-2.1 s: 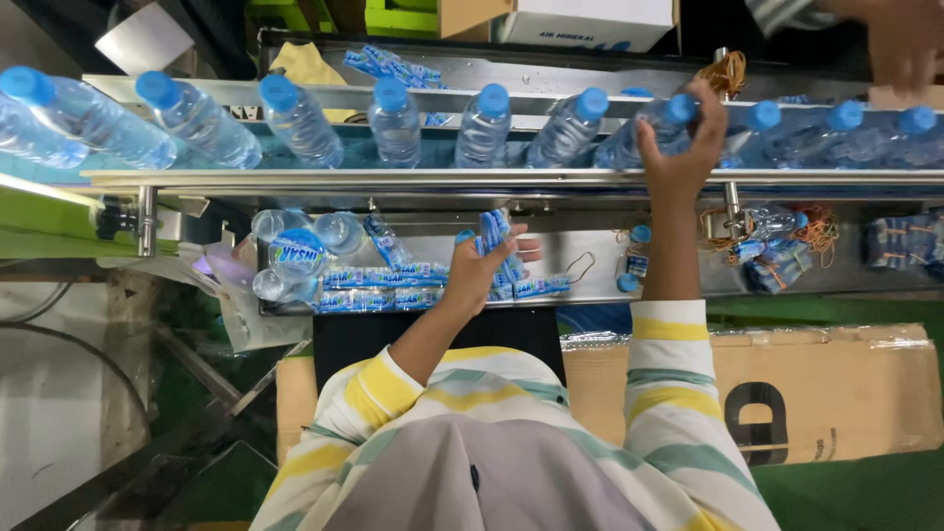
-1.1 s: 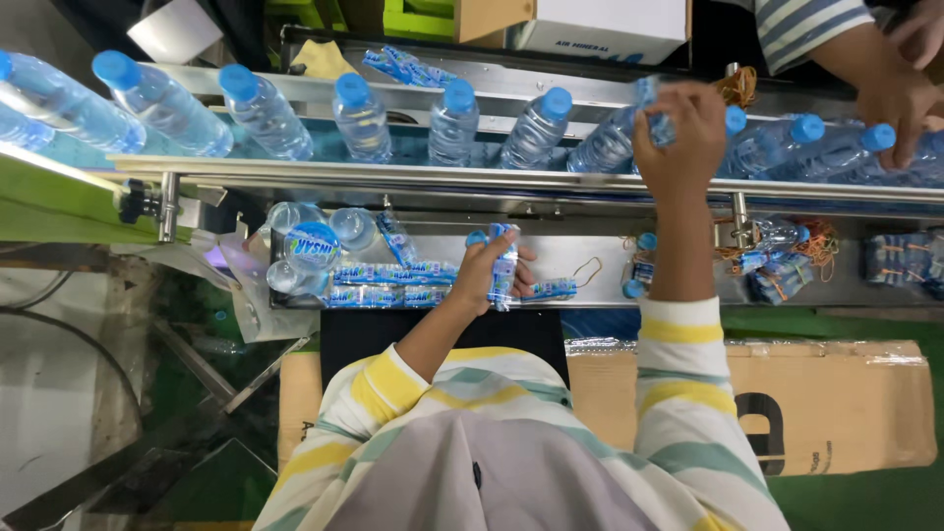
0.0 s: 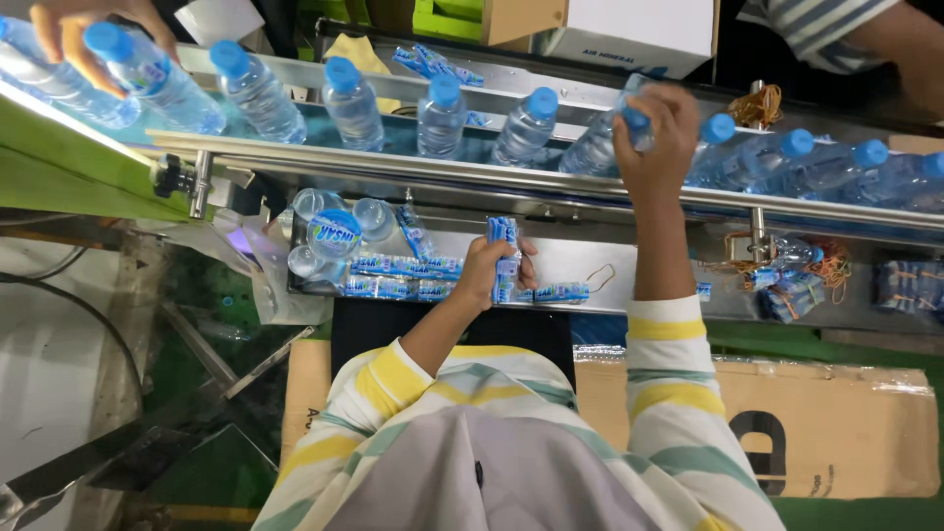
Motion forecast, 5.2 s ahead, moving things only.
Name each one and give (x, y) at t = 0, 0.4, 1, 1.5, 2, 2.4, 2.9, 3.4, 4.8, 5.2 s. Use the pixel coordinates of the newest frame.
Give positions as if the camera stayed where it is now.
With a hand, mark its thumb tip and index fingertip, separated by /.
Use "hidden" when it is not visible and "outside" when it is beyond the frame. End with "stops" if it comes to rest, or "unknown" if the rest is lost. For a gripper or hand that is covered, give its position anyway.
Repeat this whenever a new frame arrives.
left hand: (513, 252)/(532, 254) (518, 256)/(539, 252) (545, 239)/(539, 246) (529, 226)/(544, 259) (529, 261)/(545, 248) (540, 250)/(533, 248) (532, 226)/(544, 252) (531, 240)/(530, 221) (536, 234)/(526, 250) (511, 224)/(529, 247)
right hand: (622, 111)/(628, 101) (686, 113)/(696, 111) (689, 160)/(788, 140) (685, 139)/(679, 138) (667, 142)/(703, 104) (657, 187)/(736, 182) (635, 129)/(639, 130) (634, 151)/(731, 117) (534, 254)/(541, 244) (579, 110)/(575, 110)

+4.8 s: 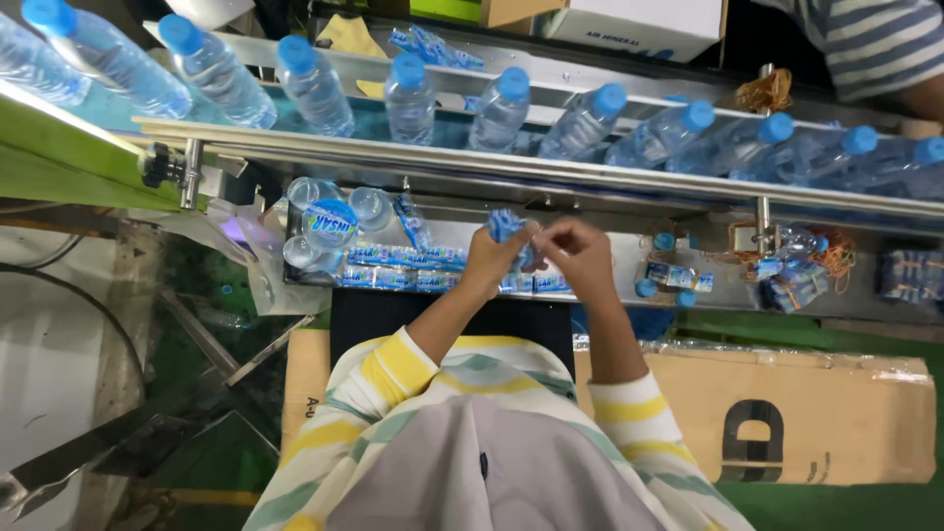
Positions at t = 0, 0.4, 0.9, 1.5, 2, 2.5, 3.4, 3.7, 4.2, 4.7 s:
stack of blue bottle labels: (509, 237) (493, 245) (504, 244) (497, 239) (494, 242) (494, 238) (462, 303) stops
left hand: (535, 224)/(524, 240) (510, 214)/(528, 236) (517, 231)/(518, 210) (515, 219)/(527, 243) (507, 251)/(521, 225) (514, 226)/(512, 235) (482, 280)/(484, 298) (473, 285)/(474, 306) (467, 304)/(479, 312) (476, 291)/(471, 292)
right hand: (533, 244)/(541, 234) (580, 96)/(577, 95) (596, 126)/(662, 84) (571, 217)/(558, 214) (555, 116)/(595, 61) (511, 244)/(518, 227) (542, 116)/(629, 56) (578, 108)/(679, 57) (620, 118)/(735, 85) (473, 305)/(481, 288)

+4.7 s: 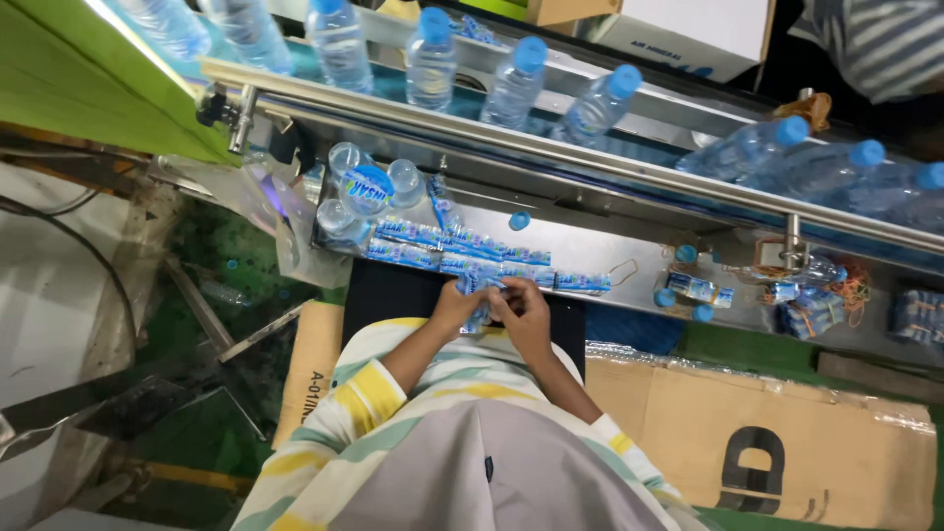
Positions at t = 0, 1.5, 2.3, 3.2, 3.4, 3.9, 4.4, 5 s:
stack of blue bottle labels: (475, 299) (468, 298) (475, 299) (477, 305) (482, 314) (506, 304) (523, 286) (525, 225)
blue label sleeve: hidden hidden hidden (577, 206) (715, 106) hidden hidden hidden
blue label sleeve: hidden hidden hidden hidden hidden (731, 112) (809, 124) (843, 160)
left hand: (494, 286)/(489, 287) (481, 271)/(492, 291) (482, 293)/(495, 274) (493, 280)/(499, 299) (496, 305)/(506, 307) (523, 292)/(532, 284) (542, 274)/(548, 266) (545, 212)/(551, 203)
right hand: (493, 295)/(503, 280) (637, 75)/(640, 64) (655, 129)/(784, 92) (600, 215)/(590, 218) (697, 120)/(700, 126) (738, 111)/(746, 108) (826, 132)/(824, 128) (860, 163)/(858, 153)

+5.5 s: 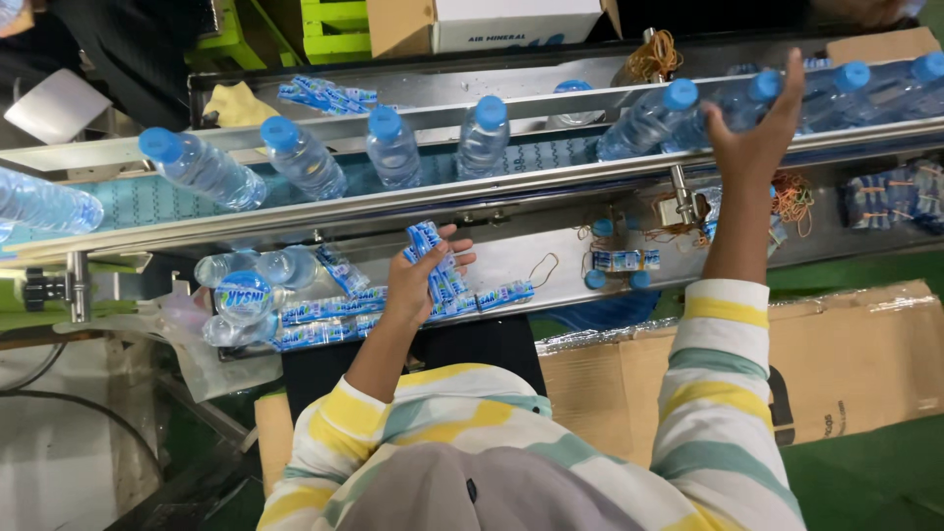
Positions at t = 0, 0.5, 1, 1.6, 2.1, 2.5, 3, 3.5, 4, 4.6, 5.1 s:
stack of blue bottle labels: (435, 263) (464, 261) (434, 258) (451, 270) (434, 263) (461, 285) (449, 271) (447, 267) (435, 281) (447, 275) (448, 266)
blue label sleeve: hidden hidden (456, 251) (601, 108) hidden hidden hidden hidden hidden hidden hidden
left hand: (446, 244)/(453, 229) (480, 247)/(471, 262) (446, 237)/(448, 259) (462, 270)/(471, 241) (450, 249)/(459, 251) (469, 249)/(486, 275) (459, 266)/(472, 247) (466, 253)/(472, 260) (430, 243)/(461, 264) (459, 272)/(469, 249) (473, 249)/(469, 257)
right hand: (707, 102)/(797, 54) (482, 279)/(490, 261) (461, 254)/(467, 243) (579, 104)/(615, 68) (618, 126)/(723, 116) (571, 172)/(575, 183) (574, 116)/(619, 72) (496, 246)/(503, 215) (480, 95)/(476, 93) (510, 127)/(548, 70) (460, 260)/(470, 258)

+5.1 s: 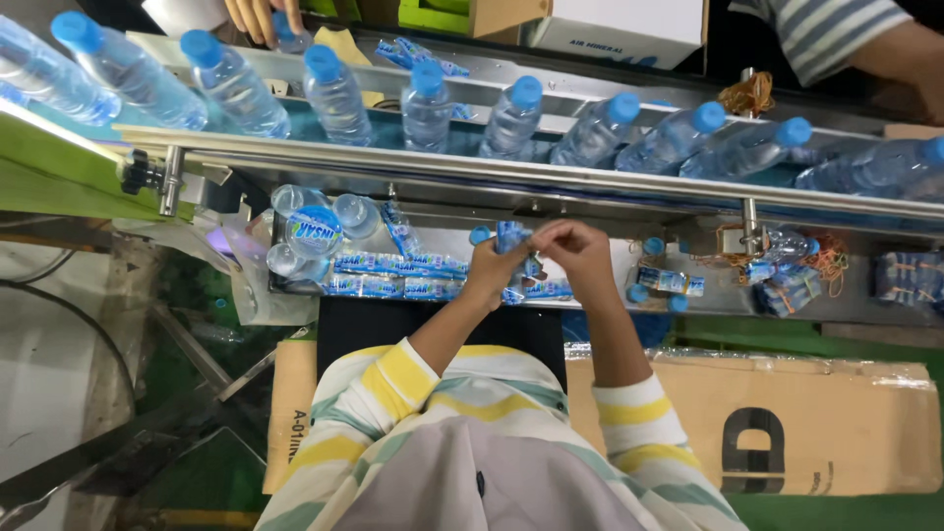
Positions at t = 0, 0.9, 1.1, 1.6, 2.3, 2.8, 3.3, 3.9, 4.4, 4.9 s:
stack of blue bottle labels: (512, 248) (506, 261) (503, 258) (504, 243) (496, 265) (506, 267) (522, 252) (533, 240) (527, 235) (538, 232)
blue label sleeve: hidden hidden hidden hidden (670, 99) (713, 109) hidden hidden hidden hidden
left hand: (543, 235)/(533, 244) (516, 231)/(529, 253) (511, 262)/(527, 250) (534, 235)/(523, 228) (517, 243)/(520, 254) (522, 242)/(531, 257) (538, 250)/(553, 240) (561, 206)/(560, 241) (545, 230)/(553, 213) (563, 218)/(554, 233)
right hand: (530, 242)/(540, 243) (641, 99)/(647, 108) (637, 123)/(684, 93) (640, 169)/(713, 158) (659, 106)/(661, 125) (690, 118)/(730, 88) (688, 158)/(805, 95) (643, 185)/(663, 199) (681, 139)/(740, 103) (550, 247)/(567, 227)

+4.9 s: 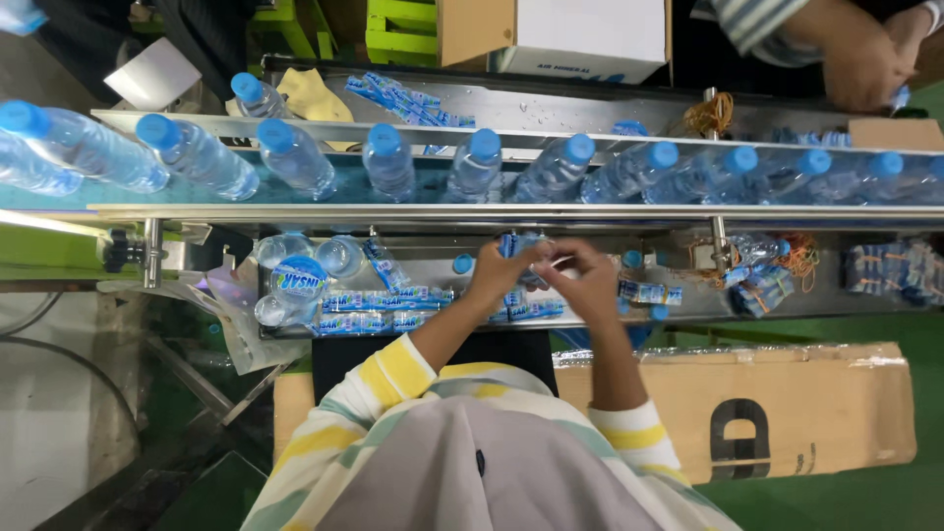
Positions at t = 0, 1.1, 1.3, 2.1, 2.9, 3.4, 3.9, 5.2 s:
stack of blue bottle labels: (519, 258) (516, 271) (523, 271) (514, 277) (501, 275) (498, 254) (474, 252) (495, 261)
left hand: (542, 244)/(535, 257) (529, 263)/(542, 242) (541, 260)/(548, 250) (525, 274)/(542, 266) (520, 243)/(529, 261) (532, 243)/(515, 251) (491, 224)/(488, 245) (520, 252)/(523, 251)
right hand: (532, 273)/(547, 252) (682, 155)/(713, 155) (669, 178)/(763, 152) (628, 156)/(667, 132) (591, 153)/(595, 149) (564, 213)/(624, 187) (488, 259)/(492, 250) (627, 170)/(725, 133)

